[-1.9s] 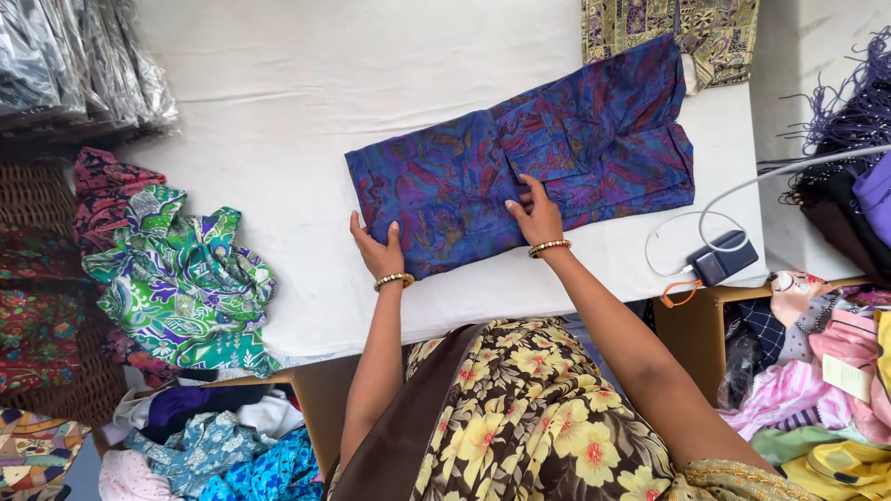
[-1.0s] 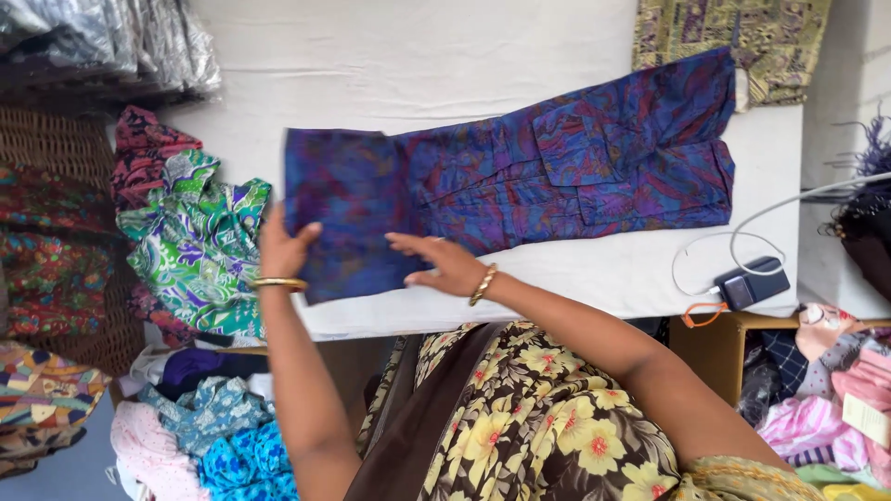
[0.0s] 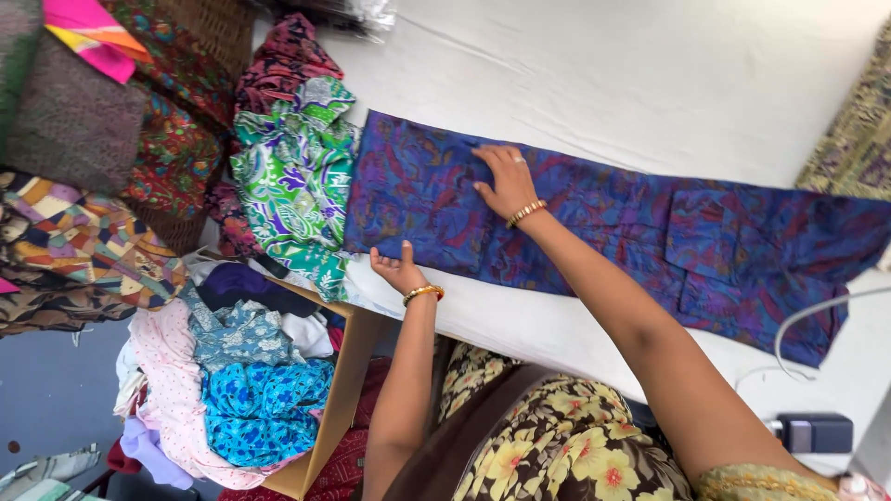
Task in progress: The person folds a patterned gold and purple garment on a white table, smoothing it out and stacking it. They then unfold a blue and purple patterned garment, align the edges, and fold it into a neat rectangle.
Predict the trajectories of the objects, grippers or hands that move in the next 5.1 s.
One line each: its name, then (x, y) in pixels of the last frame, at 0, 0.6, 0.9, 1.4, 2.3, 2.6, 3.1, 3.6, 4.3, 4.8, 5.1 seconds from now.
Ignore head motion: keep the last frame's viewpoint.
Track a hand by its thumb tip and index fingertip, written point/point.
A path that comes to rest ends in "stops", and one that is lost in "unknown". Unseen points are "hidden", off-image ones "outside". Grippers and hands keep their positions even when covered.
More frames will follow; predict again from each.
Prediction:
blue and purple patterned garment: (606, 230) (567, 213) (552, 205) (544, 204) (553, 205) (541, 209) (626, 220) (644, 202) (649, 184) (658, 179) (674, 188)
left hand: (409, 244)/(374, 247) (355, 233)/(351, 227) (322, 232)/(326, 222) (341, 246)/(329, 240) (357, 247)/(337, 249) (409, 260)/(396, 257) (526, 277)/(530, 274) (483, 236)/(497, 202) (540, 112)/(535, 103) (497, 117)/(472, 80) (510, 172)/(502, 153)
right hand: (476, 186)/(475, 153) (369, 143)/(371, 130) (340, 128)/(334, 125) (351, 135)/(351, 124) (350, 139)/(336, 114) (429, 112)/(421, 103) (611, 153)/(606, 128) (564, 213)/(586, 190) (572, 219)/(597, 191) (585, 220)/(617, 190) (599, 208)/(620, 180)

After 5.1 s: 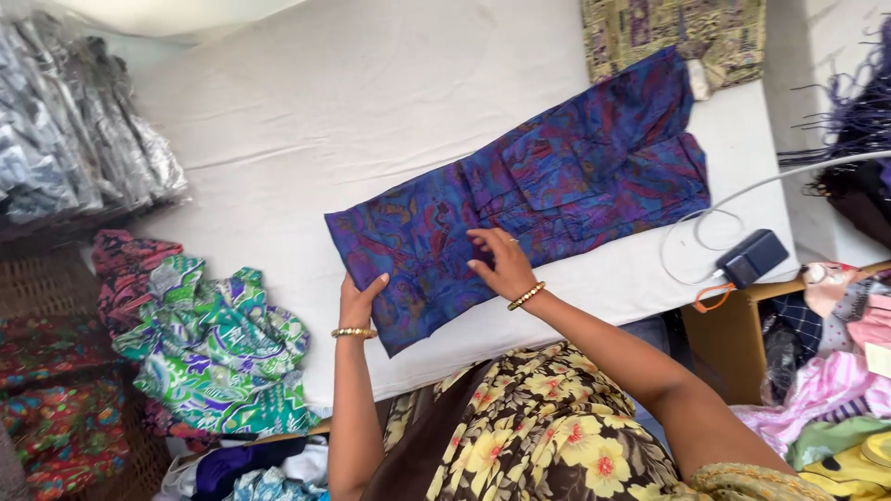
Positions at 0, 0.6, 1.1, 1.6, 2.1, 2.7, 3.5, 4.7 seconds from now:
blue and purple patterned garment: (526, 198) (596, 142) (605, 143) (612, 123) (523, 153) (504, 175) (511, 167) (511, 153)
left hand: (387, 277)/(375, 262) (668, 163)/(643, 125) (637, 62)/(631, 25) (584, 73)/(575, 29) (466, 242)/(477, 230) (450, 250)/(447, 225) (436, 143)/(412, 140) (437, 160)/(434, 140)
right hand: (472, 263)/(471, 232) (656, 155)/(656, 133) (682, 153)/(712, 122) (685, 149)/(703, 117) (628, 208)/(614, 204) (581, 188)/(591, 166) (545, 93)/(551, 81) (577, 103)/(574, 92)

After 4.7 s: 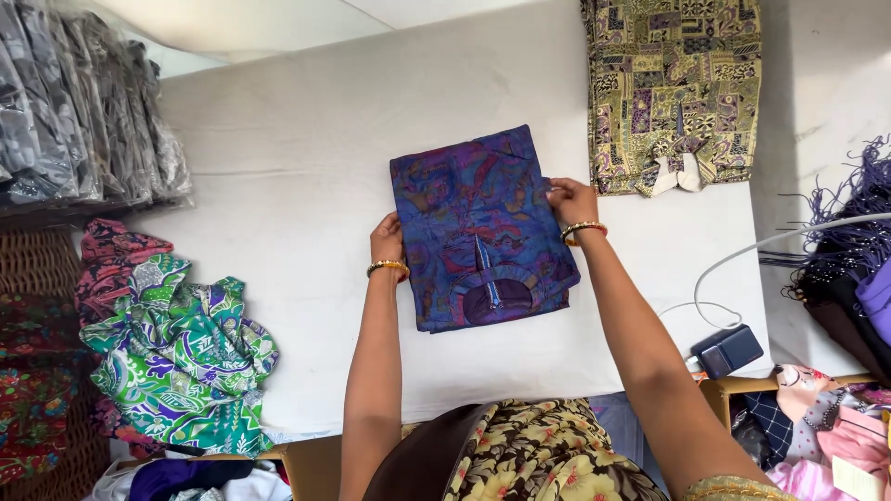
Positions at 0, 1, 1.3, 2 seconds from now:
blue and purple patterned garment: (480, 230) (462, 223) (462, 228) (467, 233)
left hand: (406, 226)/(407, 205) (426, 289)/(394, 276) (431, 296)/(402, 284) (417, 290)/(420, 297)
right hand: (549, 193)/(547, 182) (529, 262)/(548, 243) (526, 268)/(547, 245) (553, 259)/(553, 260)

